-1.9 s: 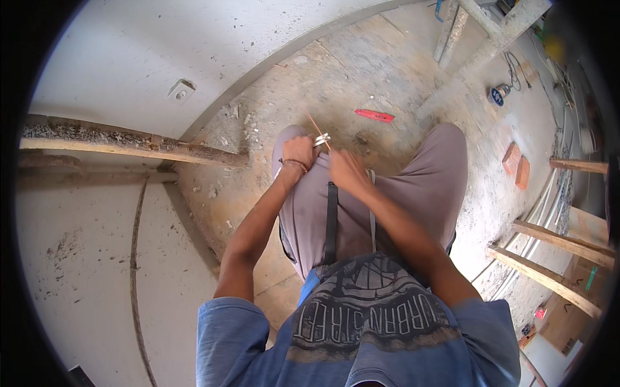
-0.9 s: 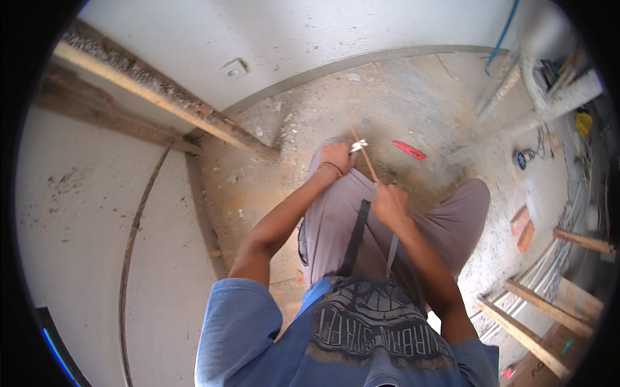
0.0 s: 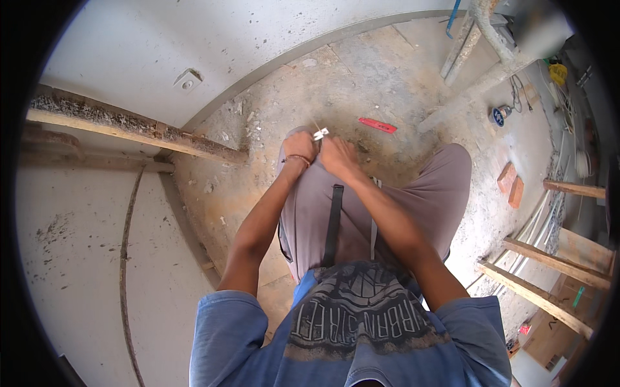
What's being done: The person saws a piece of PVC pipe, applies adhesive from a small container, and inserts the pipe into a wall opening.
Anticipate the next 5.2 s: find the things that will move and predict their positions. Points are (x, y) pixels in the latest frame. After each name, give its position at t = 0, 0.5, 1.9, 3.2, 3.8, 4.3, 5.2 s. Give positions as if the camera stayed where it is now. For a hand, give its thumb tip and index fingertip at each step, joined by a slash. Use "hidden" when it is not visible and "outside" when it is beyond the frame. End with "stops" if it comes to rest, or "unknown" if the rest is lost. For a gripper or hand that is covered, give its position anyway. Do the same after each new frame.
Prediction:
short white PVC pipe: (319, 135) (308, 133) (323, 132) (310, 135) (334, 129) (326, 140) (321, 138)
orange hacksaw blade: (318, 129) (324, 145) (322, 126) (322, 152) (333, 121) (333, 158) (332, 157)
left hand: (317, 139)/(310, 142) (305, 137)/(303, 136) (317, 136)/(311, 137) (304, 136)/(300, 137) (326, 133)/(323, 135) (317, 138)/(315, 142) (313, 142)/(311, 143)
right hand: (333, 155)/(332, 149) (348, 175)/(350, 171) (334, 151)/(335, 148) (342, 188)/(344, 182) (344, 151)/(344, 148) (342, 181)/(344, 177) (345, 178)/(346, 171)

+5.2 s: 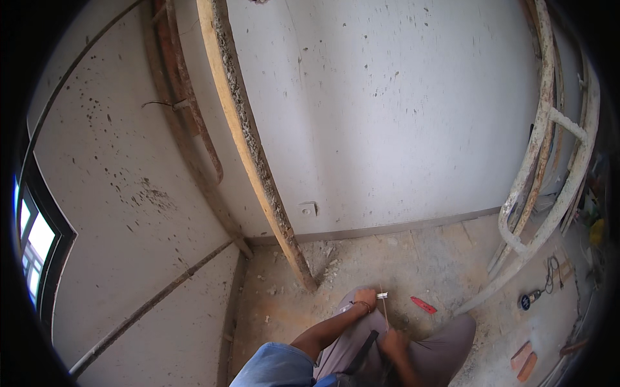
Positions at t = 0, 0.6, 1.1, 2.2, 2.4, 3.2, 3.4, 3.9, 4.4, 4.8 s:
short white PVC pipe: (381, 296) (389, 299) (383, 301) (381, 289) (387, 298) (385, 301) (398, 297) (388, 295) (387, 303) (381, 293)
orange hacksaw blade: (385, 312) (392, 305) (386, 314) (388, 306) (392, 307) (388, 313) (399, 293) (392, 288) (416, 267) (433, 247)
small white PVC offcut: hidden hidden hidden hidden hidden hidden hidden hidden (399, 302) (414, 288)
left hand: (374, 297)/(372, 297) (380, 297)/(378, 299) (377, 302)/(373, 301) (377, 295)/(373, 295) (381, 300)/(377, 298) (376, 301)/(375, 303) (388, 297)/(386, 298) (384, 296)/(379, 295) (392, 305)/(390, 305) (385, 279)/(386, 293)
right hand: (387, 331)/(390, 326) (389, 317)/(391, 318) (387, 335)/(388, 334) (386, 325)/(389, 325) (391, 327)/(394, 325) (388, 336)/(390, 337) (396, 308)/(398, 310) (393, 311)/(394, 313) (403, 305)/(406, 302) (423, 280)/(410, 293)

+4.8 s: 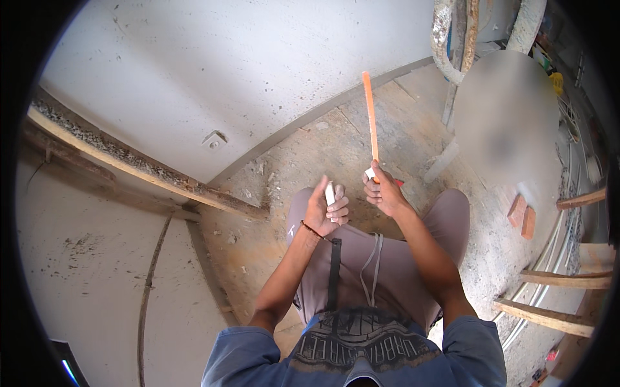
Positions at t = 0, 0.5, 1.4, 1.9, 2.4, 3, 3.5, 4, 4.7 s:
short white PVC pipe: (330, 197) (331, 204) (300, 199) (255, 125) hidden hidden hidden hidden hidden
orange hacksaw blade: (372, 118) hidden hidden (356, 207) (364, 282) (363, 270) (392, 280) (392, 281) (390, 273)
red utility knife: (398, 182) (398, 182) (375, 195) (369, 243) (378, 332) (375, 325) (401, 345) (407, 336) (410, 342)
left hand: (328, 178)/(336, 195) (324, 178)/(328, 183) (290, 183)/(301, 186) (242, 112)/(254, 113) unknown
right hand: (376, 160)/(367, 181) (361, 189)/(364, 179) (377, 199)/(380, 193) (370, 243)/(369, 238) (378, 324)/(380, 317) (374, 328)/(383, 310) (396, 342)/(413, 336) (403, 340)/(417, 335) (404, 343)/(414, 337)

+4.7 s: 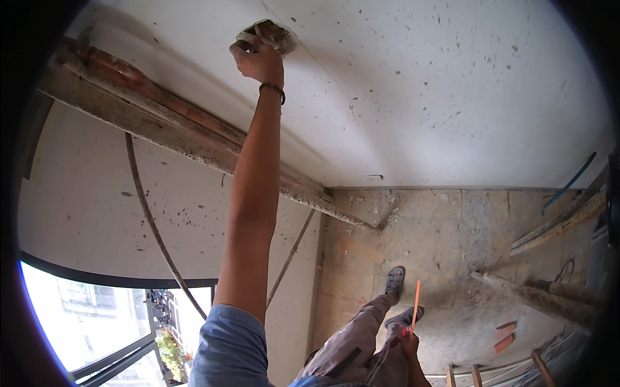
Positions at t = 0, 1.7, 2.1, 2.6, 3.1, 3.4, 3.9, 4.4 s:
short white PVC pipe: (249, 38) (248, 37) (346, 159) (378, 320) (377, 320) (378, 322) (383, 334) (357, 317)
orange hacksaw blade: (416, 307) (421, 317) (432, 311) (434, 286) (459, 275) (441, 289) (430, 292) outside
red utility knife: (401, 335) (398, 345) (407, 336) (402, 325) (414, 317) (401, 331) (395, 334) (363, 323)
left hand: (258, 38)/(250, 42) (264, 32)/(253, 35) (340, 148)/(353, 148) (388, 320)/(386, 316) (368, 301)/(393, 311) (376, 311)/(388, 318) (394, 341)/(393, 340) (361, 318)/(365, 321)
right hand: (398, 335)/(402, 336) (398, 342)/(404, 346) (405, 335)/(409, 336) (406, 321)/(412, 327) (422, 310)/(423, 316) (410, 323)/(410, 327) (403, 328)/(402, 333) outside

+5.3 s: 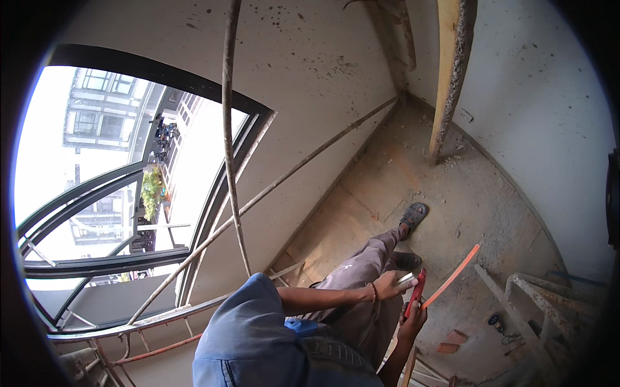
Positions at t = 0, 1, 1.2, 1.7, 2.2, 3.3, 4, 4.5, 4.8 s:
short white PVC pipe: (407, 282) (386, 260) (392, 268) (391, 267) (390, 266) (403, 251) (373, 246) (380, 247) (391, 246)
orange hacksaw blade: (454, 276) (444, 276) (444, 282) (431, 273) (445, 269) (464, 258) (449, 278) (371, 378) (377, 365)
red utility knife: (417, 291) (413, 289) (412, 297) (402, 290) (415, 284) (427, 280) (420, 300) hidden hidden
left hand: (413, 280)/(407, 283) (392, 256)/(388, 266) (399, 265)/(395, 273) (403, 290)/(405, 293) (397, 269)/(399, 266) (411, 244)/(413, 245) (377, 233)/(384, 237) (380, 235)/(390, 241) (391, 231)/(401, 235)
right hand: (417, 300)/(415, 297) (410, 298)/(413, 294) (411, 303)/(413, 299) (402, 298)/(403, 299) (409, 292)/(413, 295) (431, 290)/(421, 283) (416, 312)/(417, 310) outside/(350, 386) (353, 382)/(349, 379)

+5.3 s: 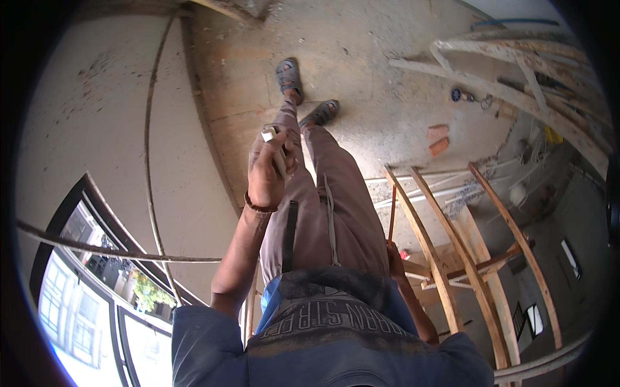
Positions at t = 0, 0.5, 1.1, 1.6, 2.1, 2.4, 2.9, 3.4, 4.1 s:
short white PVC pipe: (274, 150) (336, 242) (329, 244) (364, 240) (344, 178) (320, 154) (167, 250) (140, 260) (138, 256)
orange hacksaw blade: (392, 213) (399, 229) (377, 210) (379, 197) (388, 194) (393, 194) (394, 137) (197, 255) (129, 264)
red utility knife: hidden (388, 270) (374, 251) (374, 244) hidden hidden hidden hidden hidden
left hand: (285, 140)/(293, 141) (342, 250)/(332, 246) (337, 252)/(327, 248) (372, 245)/(366, 239) (350, 185)/(344, 173) (326, 156)/(315, 147) (166, 251)/(168, 247) (142, 262)/(139, 259) (140, 259)/(139, 254)
right hand: (391, 239)/(382, 237) (391, 261)/(384, 259) (379, 247)/(372, 241) (377, 234)/(369, 227) (375, 229)/(371, 224) (390, 221)/(386, 222) (402, 174)/(395, 176) (224, 259)/(227, 257) (140, 263)/(140, 259)

